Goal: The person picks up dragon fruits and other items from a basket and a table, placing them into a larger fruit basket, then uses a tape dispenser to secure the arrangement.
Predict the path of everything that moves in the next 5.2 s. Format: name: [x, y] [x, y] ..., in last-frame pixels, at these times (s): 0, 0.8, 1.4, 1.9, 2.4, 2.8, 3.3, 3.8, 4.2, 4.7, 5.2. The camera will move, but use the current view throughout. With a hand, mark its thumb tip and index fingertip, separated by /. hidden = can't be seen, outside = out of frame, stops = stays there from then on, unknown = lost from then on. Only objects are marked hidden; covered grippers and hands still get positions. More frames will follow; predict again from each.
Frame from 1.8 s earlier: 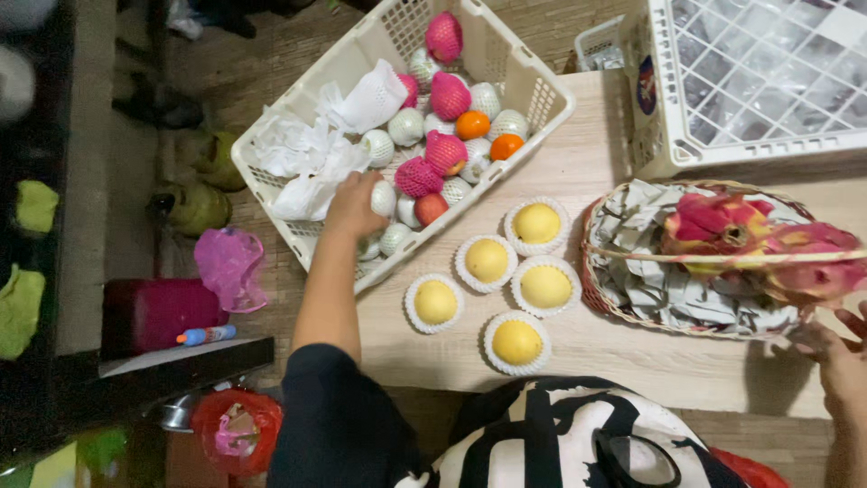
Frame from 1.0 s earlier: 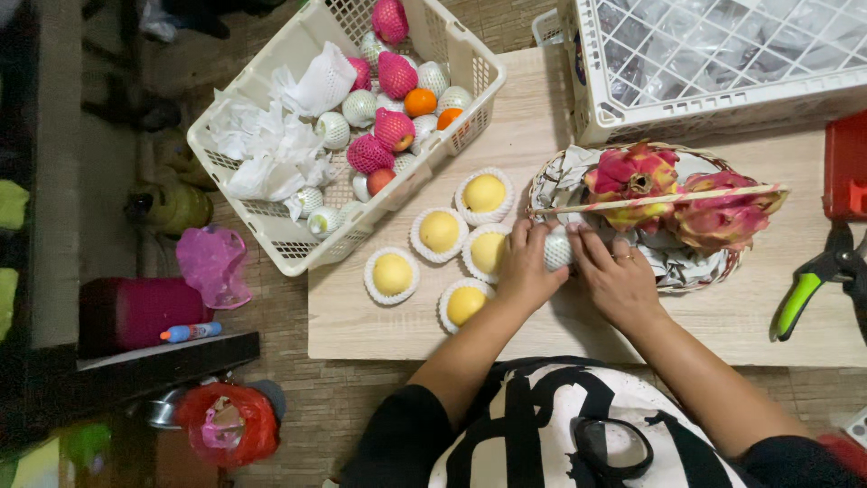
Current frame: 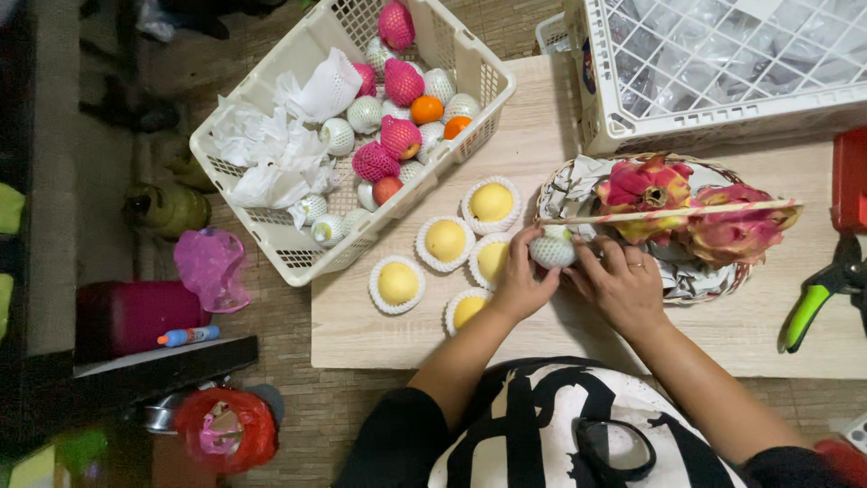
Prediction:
small green fruit in white foam net: [313, 209] [311, 201] [310, 195] [595, 302] [586, 280] [586, 284] [585, 282] [581, 305] [537, 306] [529, 310] [529, 310]
left hand: [556, 271]/[540, 230] [335, 221]/[325, 195] [324, 214]/[304, 180] [573, 333]/[590, 275] [554, 307]/[586, 262] [548, 306]/[584, 263] [548, 304]/[587, 267] [414, 154]/[409, 130] [368, 131]/[369, 94] [432, 114]/[431, 116] [437, 136]/[439, 129]
right hand: [578, 268]/[578, 242] [566, 275]/[575, 252] [566, 320]/[559, 296] [583, 323]/[613, 281] [574, 296]/[600, 264] [576, 305]/[600, 275] [579, 300]/[598, 273] [576, 328]/[598, 294] [549, 336]/[548, 305] [554, 333]/[561, 301] [570, 348]/[571, 320]

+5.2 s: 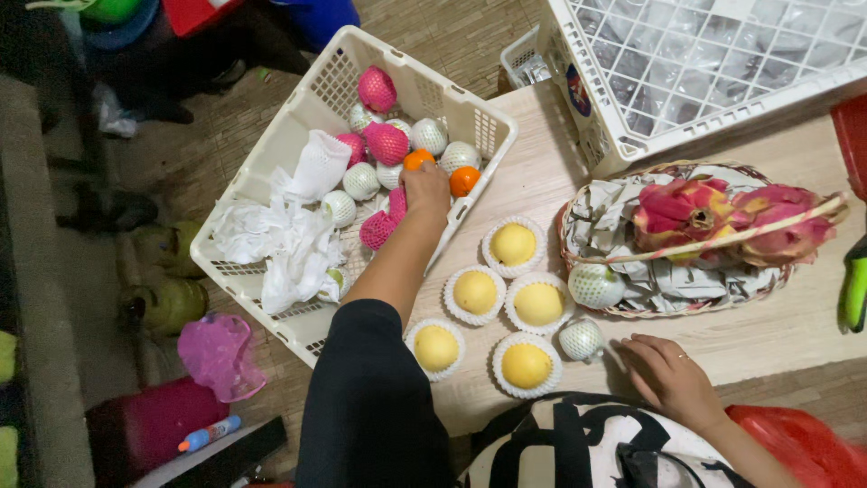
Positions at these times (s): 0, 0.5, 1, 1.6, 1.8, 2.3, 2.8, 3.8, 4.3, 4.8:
green fruit in white foam net: [595, 285] [595, 285] [595, 285] [595, 285] [595, 285] [605, 277] [635, 307] [655, 307] stops
large green fruit in white foam net: [425, 183] [414, 174] [685, 339] [748, 382] [756, 383] [718, 311] [713, 309] stops
left hand: [436, 182]/[435, 174] [431, 192]/[392, 166] [673, 371]/[688, 339] [767, 439]/[749, 337] [767, 441]/[741, 342] [620, 317]/[635, 267] [642, 337]/[638, 297] [665, 334]/[656, 288] [642, 325]/[667, 299] [646, 332]/[667, 299]
right hand: [631, 372]/[624, 343] [665, 373]/[665, 346] [710, 405]/[696, 298] [741, 424]/[769, 382] [752, 422]/[824, 389] [722, 326]/[740, 281] [707, 338]/[732, 294] [705, 330]/[722, 286] [701, 330]/[714, 292] [703, 338]/[728, 296]

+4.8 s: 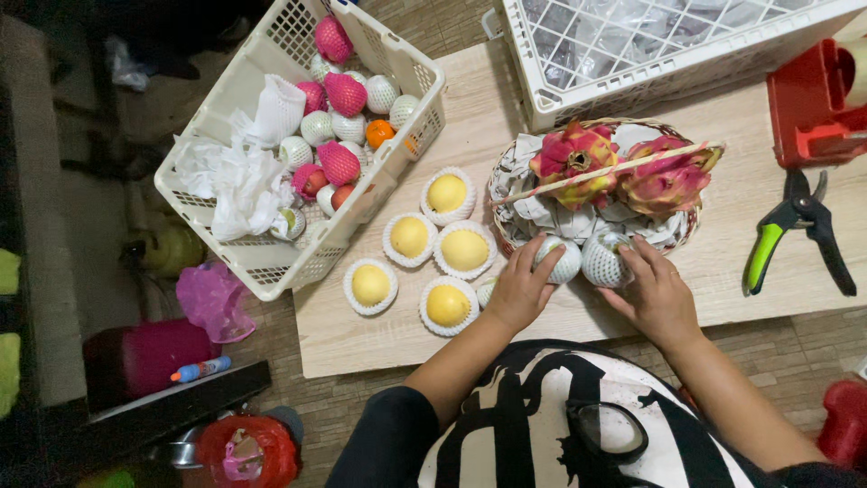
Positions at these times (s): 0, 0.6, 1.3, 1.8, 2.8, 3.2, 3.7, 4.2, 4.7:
green fruit in white foam net: [382, 94] [382, 94] [382, 94] [382, 94] [382, 94] [382, 94] [382, 94] [389, 88] [359, 69]
left hand: [552, 280]/[564, 247] [556, 283]/[566, 252] [565, 283]/[559, 236] [551, 279]/[564, 239] [558, 282]/[555, 237] [556, 291]/[544, 250] [347, 191]/[323, 172] [387, 92]/[401, 78] [368, 98]/[350, 47]
right hand: [602, 288]/[620, 246] [596, 293]/[607, 254] [601, 286]/[603, 244] [604, 283]/[605, 248] [599, 287]/[605, 251] [602, 285]/[600, 253] [598, 282]/[604, 252] stops

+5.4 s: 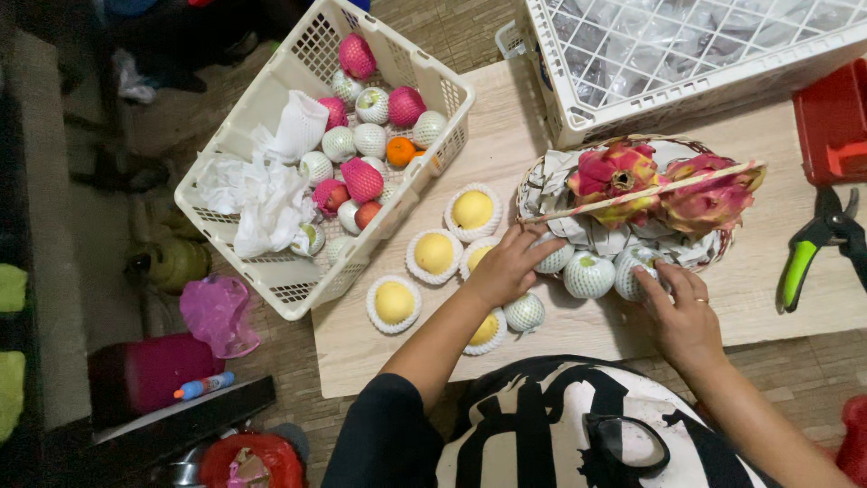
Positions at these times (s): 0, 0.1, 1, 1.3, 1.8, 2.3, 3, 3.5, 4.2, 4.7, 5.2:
green fruit in white foam net: [429, 129] [429, 129] [429, 129] [429, 129] [415, 104] [640, 314] [700, 265] [702, 263] [704, 263] stops
left hand: [528, 270]/[561, 241] [526, 268]/[562, 242] [491, 223]/[475, 196] [419, 131]/[433, 101] [430, 107]/[407, 90] [639, 361]/[645, 284] [630, 301]/[672, 263] [634, 301]/[672, 264] [647, 289]/[680, 266] [643, 309]/[668, 295] [393, 144]/[372, 117]
right hand: [638, 308]/[640, 270] [641, 307]/[638, 270] [628, 309]/[644, 275] [627, 310]/[654, 282] [664, 329]/[695, 306] [627, 334]/[655, 275] [685, 288]/[707, 251] [675, 291]/[708, 250] [677, 292]/[722, 249] [675, 300]/[728, 263] [669, 319]/[744, 292]

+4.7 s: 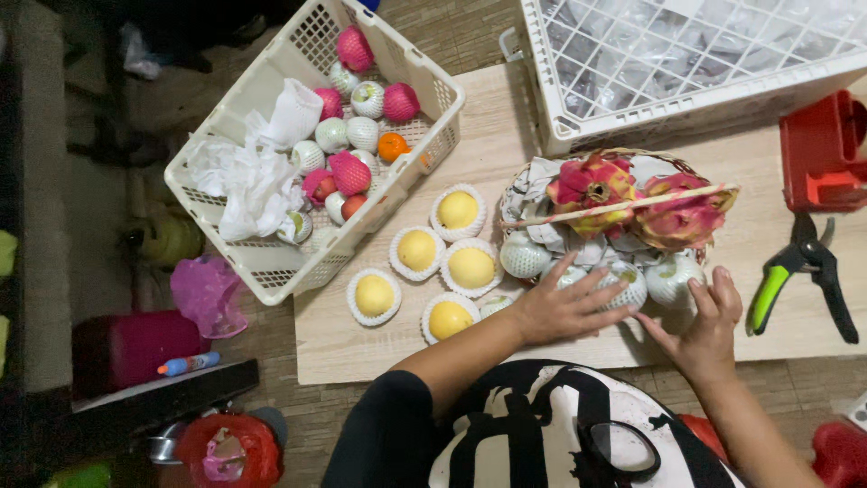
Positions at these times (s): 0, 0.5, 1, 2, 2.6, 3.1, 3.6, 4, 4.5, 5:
green fruit in white foam net: [362, 133] [371, 128] [353, 86] [724, 245] [716, 234] stops
green and black pruning shears: [805, 260] [805, 260] [805, 260] [805, 260] [805, 260] [805, 260] [801, 265] outside outside outside
left hand: [608, 321]/[632, 308] [384, 138]/[366, 109] [369, 88]/[345, 69] [670, 307]/[696, 299] [673, 300]/[698, 296] [670, 304]/[704, 297] [666, 312]/[702, 303] [605, 359]/[623, 345] [712, 375]/[716, 367] unknown
right hand: [643, 314]/[693, 282] [635, 333]/[704, 312] [636, 351]/[692, 339] [702, 263]/[751, 226] [692, 253]/[737, 219] [708, 255]/[736, 223] [751, 278]/[842, 256] [841, 290]/outside [843, 320]/[846, 304] outside

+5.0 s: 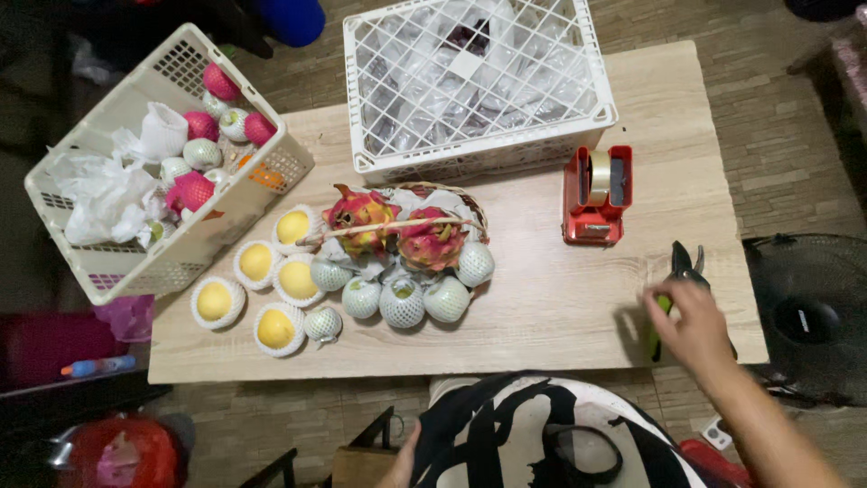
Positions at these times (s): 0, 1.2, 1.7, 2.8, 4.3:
right hand: [643, 306]/[647, 302] [627, 186]/[609, 156] [620, 186]/[617, 177] [619, 185]/[615, 168] [619, 166]/[626, 159]

